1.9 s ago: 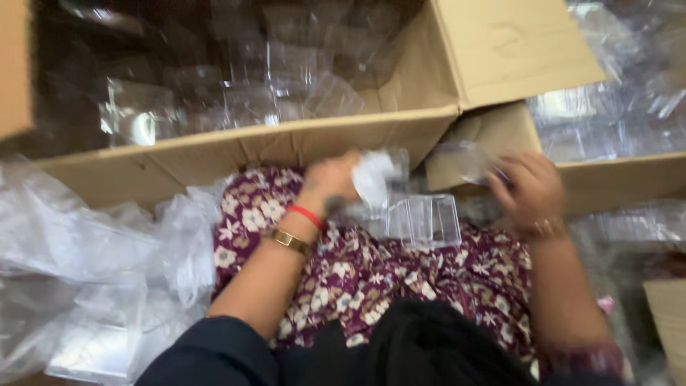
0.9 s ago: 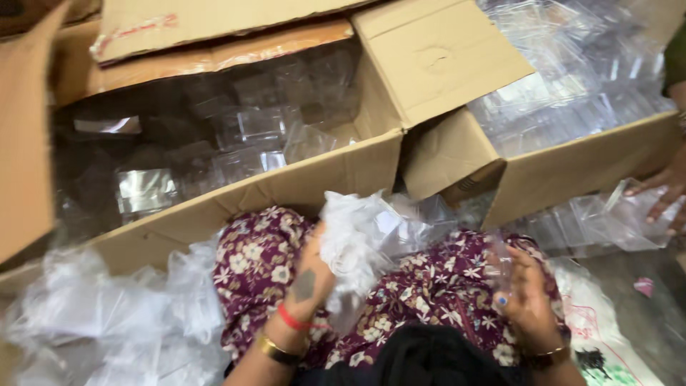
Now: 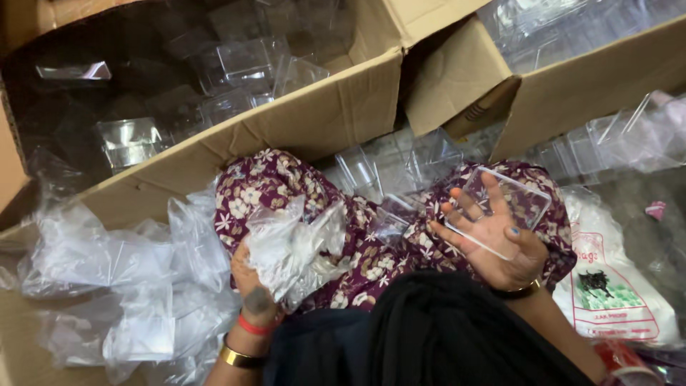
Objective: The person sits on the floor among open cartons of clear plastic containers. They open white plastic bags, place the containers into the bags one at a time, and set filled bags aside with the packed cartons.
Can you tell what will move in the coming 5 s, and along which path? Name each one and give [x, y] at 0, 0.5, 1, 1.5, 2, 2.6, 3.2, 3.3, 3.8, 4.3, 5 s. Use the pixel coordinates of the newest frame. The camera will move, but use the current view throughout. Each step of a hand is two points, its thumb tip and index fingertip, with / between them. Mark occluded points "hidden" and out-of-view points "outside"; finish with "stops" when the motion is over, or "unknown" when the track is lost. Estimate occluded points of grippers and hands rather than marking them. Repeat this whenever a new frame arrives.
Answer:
crumpled white plastic bag: [295, 249] [323, 211] [325, 213] [322, 218] [306, 215] [274, 226] [366, 236] [368, 234] [385, 251] [374, 239] [379, 241]
flat clear plastic lid: [496, 212] [382, 255] [382, 248] [382, 249] [386, 194] [403, 205] [411, 222] [411, 221] [416, 222] [413, 222] [417, 227]
clear plastic container: [397, 218] [397, 218] [397, 218] [397, 218] [376, 190] [391, 203] [401, 220] [401, 219] [405, 224] [404, 222] [411, 229]
left hand: [275, 245]/[282, 230] [292, 221]/[298, 205] [300, 221]/[310, 206] [293, 226]/[305, 213] [291, 217]/[279, 215] [297, 235]/[281, 223] [390, 257]/[388, 223] [394, 253]/[392, 215] [404, 266]/[416, 215] [403, 245]/[401, 196] [397, 262]/[405, 228]
right hand: [506, 235]/[479, 178] [385, 282]/[375, 227] [380, 282]/[366, 221] [381, 281]/[367, 221] [378, 218]/[389, 163] [391, 234]/[409, 169] [403, 244]/[417, 199] [404, 243]/[416, 198] [403, 236]/[412, 190] [406, 241]/[412, 197] [413, 235]/[420, 201]

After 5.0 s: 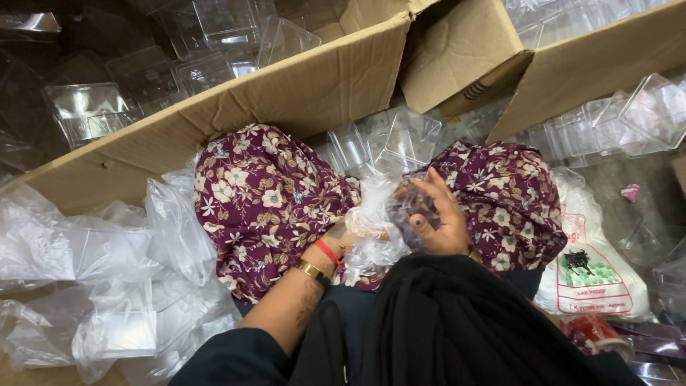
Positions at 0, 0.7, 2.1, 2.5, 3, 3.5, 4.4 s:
crumpled white plastic bag: [372, 223] [369, 200] [361, 201] [354, 205] [337, 197] [339, 199] [368, 4]
flat clear plastic lid: [416, 209] [419, 196] [520, 209] [507, 219] hidden hidden hidden
left hand: [390, 244]/[398, 210] [386, 211]/[386, 193] [380, 199]/[379, 196] [373, 202]/[376, 209] [350, 199]/[355, 203] [355, 201]/[360, 202] [367, 20]/[357, 15]
right hand: [412, 218]/[419, 182] [434, 195]/[434, 173] [554, 230]/[549, 217] [500, 260]/[520, 217] [569, 240]/[615, 217] outside [462, 178]/[472, 177]

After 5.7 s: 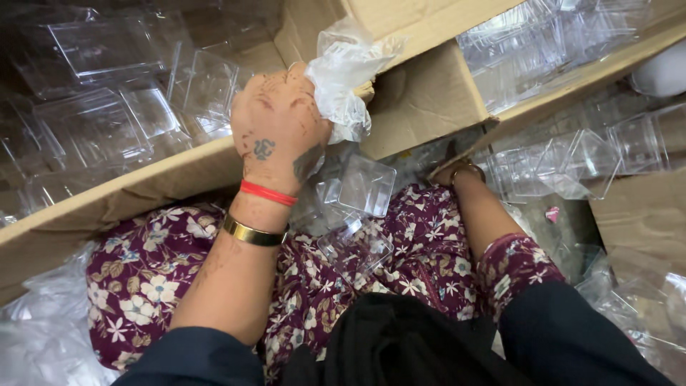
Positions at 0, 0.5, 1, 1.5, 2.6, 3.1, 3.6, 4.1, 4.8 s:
crumpled white plastic bag: [345, 80] [358, 74] [356, 79] [277, 105] [260, 164] [343, 261] [339, 256] [344, 260] [320, 237]
clear plastic container: [357, 251] [357, 251] [357, 251] [357, 251] [350, 243] [403, 250] [401, 244] [401, 241] [381, 220]
flat clear plastic lid: hidden hidden hidden hidden hidden [425, 262] [426, 261] [422, 255] [462, 252]
left hand: [316, 100]/[308, 93] [326, 86]/[312, 87] [322, 72]/[316, 66] [224, 100]/[222, 60] [264, 155]/[262, 146] [359, 262]/[382, 217] [362, 263]/[385, 206] [364, 278]/[386, 209] [339, 231]/[361, 174]
right hand: [425, 178]/[436, 164] [429, 177]/[439, 165] [452, 175]/[461, 165] [472, 179]/[479, 170] [349, 278]/[355, 221] [400, 299]/[427, 229] [408, 302]/[429, 230] [413, 293]/[421, 231] [460, 283]/[477, 226]

